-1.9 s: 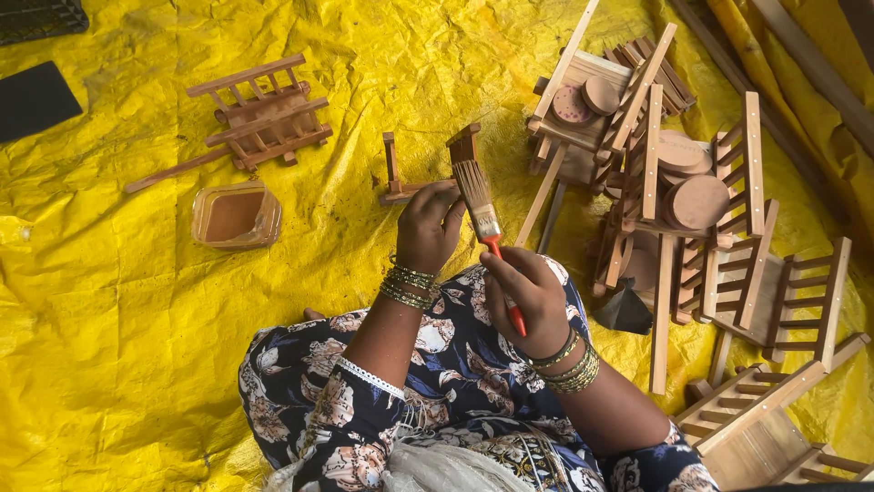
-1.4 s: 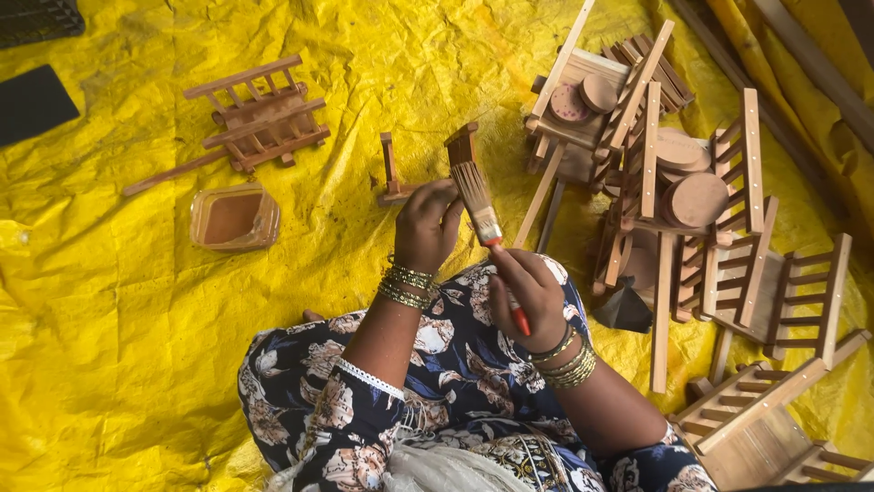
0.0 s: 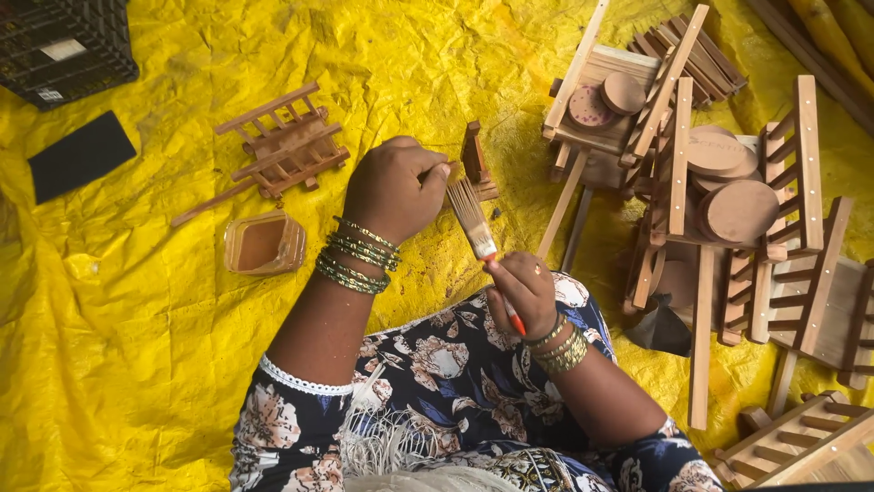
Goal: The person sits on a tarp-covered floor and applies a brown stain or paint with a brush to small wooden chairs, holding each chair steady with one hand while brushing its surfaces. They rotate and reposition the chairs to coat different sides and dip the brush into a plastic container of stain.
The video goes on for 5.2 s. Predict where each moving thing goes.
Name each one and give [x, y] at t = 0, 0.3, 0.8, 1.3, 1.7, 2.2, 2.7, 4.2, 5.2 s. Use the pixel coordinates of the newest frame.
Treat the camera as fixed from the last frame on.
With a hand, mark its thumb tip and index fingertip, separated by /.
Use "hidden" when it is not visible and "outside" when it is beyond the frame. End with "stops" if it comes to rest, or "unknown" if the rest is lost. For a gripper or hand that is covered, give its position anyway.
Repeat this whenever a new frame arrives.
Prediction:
small wooden cart with slatted sides and long pole: [471, 183] [467, 184] [444, 201] [424, 223] [439, 246] [449, 240] [493, 236] [425, 231] [419, 209]
paintbrush with red-orange handle: [488, 256] [483, 250] [474, 264] [442, 300] [425, 351] [492, 285] [529, 300] [484, 296] [422, 287]
left hand: [443, 167]/[445, 164] [438, 168]/[438, 162] [426, 224]/[425, 207] [369, 336]/[366, 319] [396, 384]/[410, 370] [479, 436]/[473, 373] [594, 465]/[591, 433] [426, 379]/[400, 362] [357, 262]/[341, 246]
right hand: [494, 284]/[492, 260] [484, 271]/[480, 249] [484, 284]/[478, 262] [451, 323]/[442, 300] [445, 376]/[436, 352] [499, 289]/[496, 286] [525, 296]/[533, 309] [490, 303]/[485, 296] [437, 306]/[430, 283]

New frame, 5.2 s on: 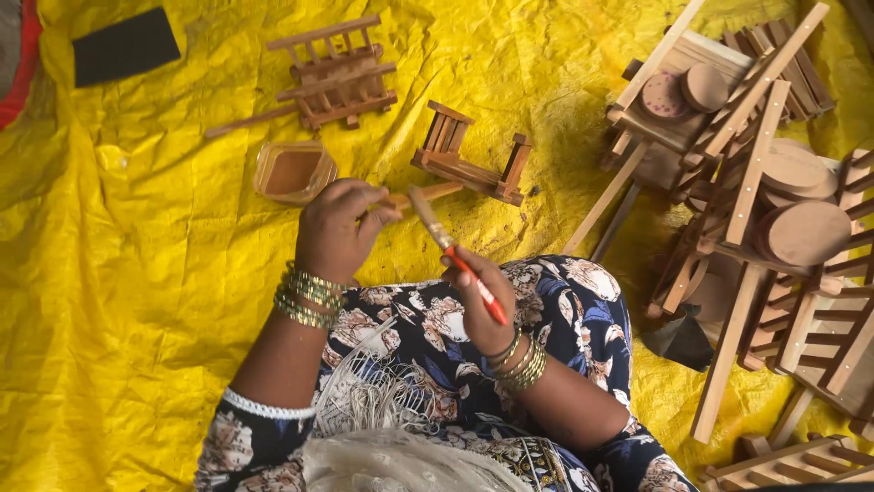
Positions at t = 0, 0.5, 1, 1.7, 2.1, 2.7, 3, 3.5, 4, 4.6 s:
small wooden cart with slatted sides and long pole: [468, 172] [473, 163] [475, 161] [482, 159] [483, 160] [492, 164] [502, 164] [519, 169] [524, 166] [526, 169]
paintbrush with red-orange handle: [452, 253] [450, 237] [489, 219] [530, 200] [540, 198] [559, 207] [586, 195] [471, 258] [472, 253] [473, 245]
left hand: [394, 213]/[382, 193] [401, 137]/[395, 129] [433, 136]/[400, 101] [441, 101]/[411, 86] [450, 100]/[418, 91] [478, 102]/[444, 93] [495, 96]/[465, 85] [518, 104]/[486, 94] [523, 109]/[491, 92] [526, 102]/[493, 89]
right hand: [464, 276]/[460, 251] [455, 257]/[455, 232] [483, 237]/[485, 214] [523, 211]/[525, 195] [541, 204]/[541, 192] [560, 213]/[558, 201] [576, 207]/[574, 194] [462, 241]/[464, 227] [426, 218]/[424, 192] [454, 227]/[459, 210]

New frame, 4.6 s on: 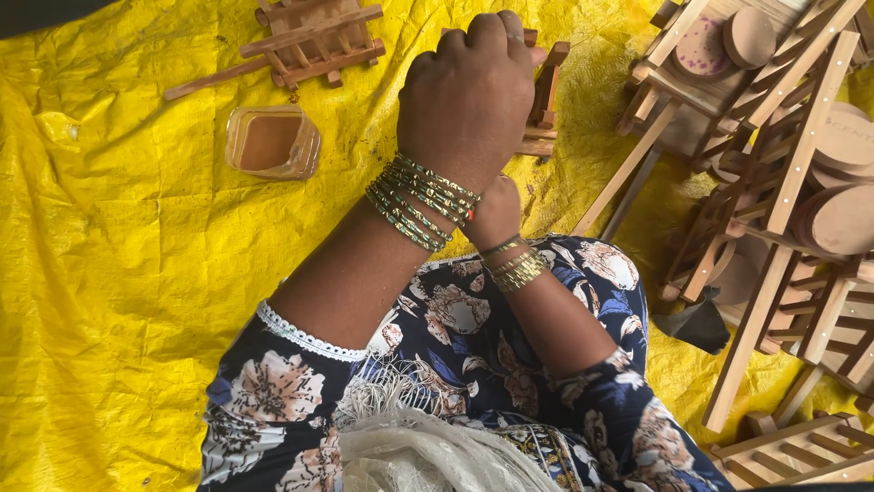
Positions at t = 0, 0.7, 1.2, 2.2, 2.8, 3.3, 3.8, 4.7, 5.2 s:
small wooden cart with slatted sides and long pole: [538, 134] [529, 133] [529, 132] [526, 132] [523, 132] [522, 131] [513, 132] [528, 129] [535, 132]
paintbrush with red-orange handle: [471, 212] hidden hidden [463, 206] [452, 214] [454, 207] [534, 188] [471, 209] hidden
left hand: [541, 52]/[501, 35] [527, 50]/[489, 38] [525, 47]/[489, 28] [522, 50]/[485, 27] [520, 56]/[482, 41] [518, 55]/[476, 40] [522, 48]/[473, 40] [541, 17]/[508, 28] [517, 34]/[509, 47]
right hand: [450, 192]/[455, 173] [420, 184]/[419, 161] [428, 193]/[428, 180] [445, 191]/[457, 181] [430, 198]/[436, 189] [439, 197]/[447, 183] [525, 204]/[529, 183] [464, 196]/[469, 177] [445, 205]/[436, 189]

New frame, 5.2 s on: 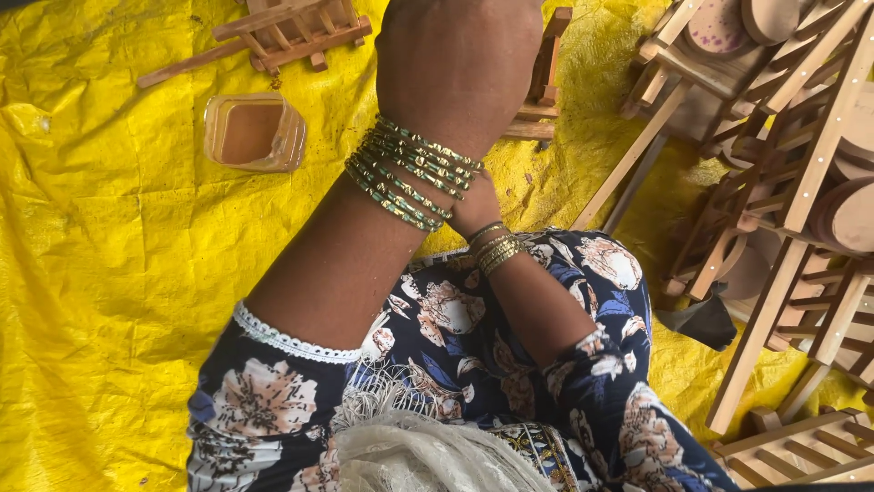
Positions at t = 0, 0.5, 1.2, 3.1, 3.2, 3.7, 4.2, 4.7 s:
small wooden cart with slatted sides and long pole: [533, 118] [531, 116] [528, 112] hidden [445, 110] [437, 95] [447, 104] [439, 110]
paintbrush with red-orange handle: hidden hidden [497, 155] [548, 135] [538, 136] [462, 162] [473, 166] [502, 144]
left hand: [512, 6]/[503, 21] [503, 15]/[513, 7] outside unknown
right hand: [439, 191]/[429, 175] [432, 187]/[422, 171] [491, 170]/[496, 150] [555, 140]/[547, 128] [543, 141]/[535, 130] [460, 177]/[452, 161] [471, 177]/[464, 164] [502, 156]/[494, 143]

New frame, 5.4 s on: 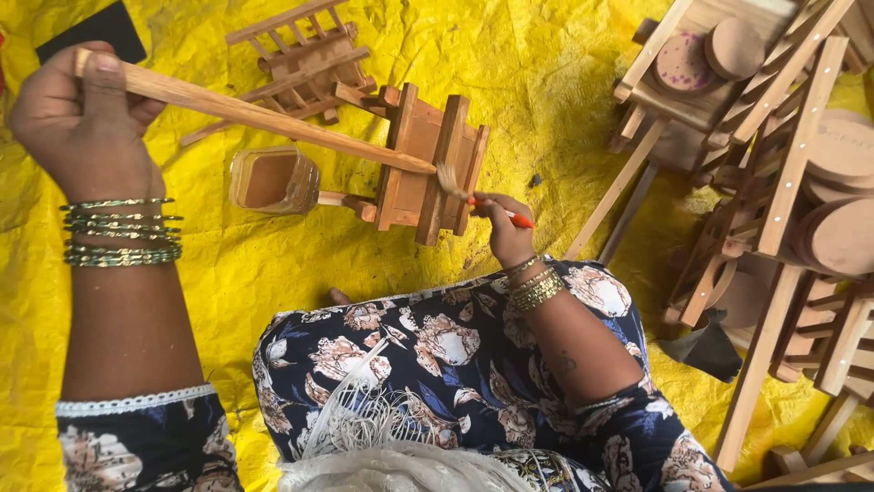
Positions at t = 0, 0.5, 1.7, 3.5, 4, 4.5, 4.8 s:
small wooden cart with slatted sides and long pole: [418, 164] [414, 164] [410, 155] hidden [101, 368] [116, 412] [131, 414]
paintbrush with red-orange handle: [478, 201] [498, 145] [485, 164] [557, 158] [575, 154] [451, 179] [225, 346]
right hand: [490, 202]/[475, 196] [504, 144]/[493, 135] [485, 161]/[480, 160] [548, 134]/[541, 138] [573, 143]/[564, 142] [457, 180]/[449, 173] [265, 341]/[224, 346]

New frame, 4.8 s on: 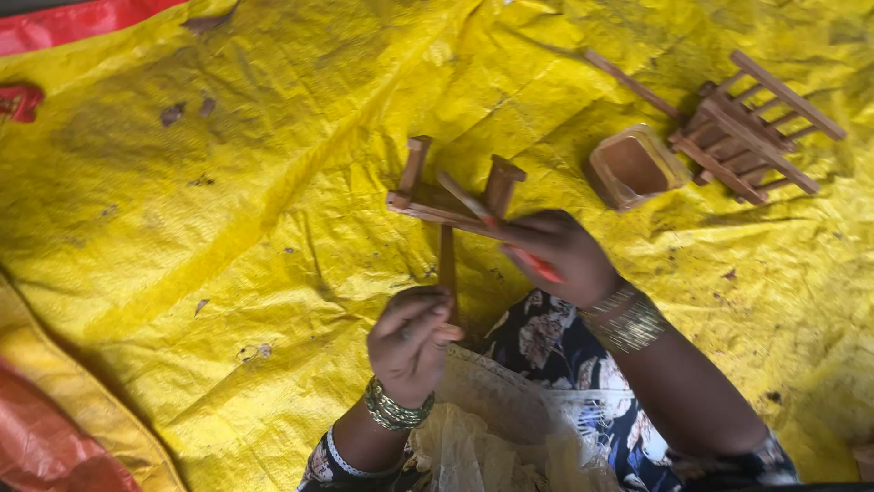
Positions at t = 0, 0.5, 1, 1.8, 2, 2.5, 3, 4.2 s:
small wooden cart with slatted sides and long pole: [451, 209] [434, 211] [435, 212] [445, 216] [444, 217] [445, 218] [454, 232] [410, 198]
paintbrush with red-orange handle: [494, 225] [446, 189] [448, 195] [430, 192] [430, 192] [432, 193] [422, 207] [554, 246]
left hand: [457, 322]/[447, 305] [467, 346]/[461, 328] [469, 344]/[462, 327] [450, 346]/[440, 329] [448, 347]/[441, 330] [450, 350]/[441, 335] [456, 353]/[446, 341] [254, 283]/[236, 267]
right hand: [515, 256]/[501, 228] [467, 221]/[445, 200] [462, 226]/[447, 205] [441, 220]/[424, 199] [442, 217]/[427, 197] [445, 221]/[426, 199] [434, 231]/[420, 210] [544, 275]/[551, 249]

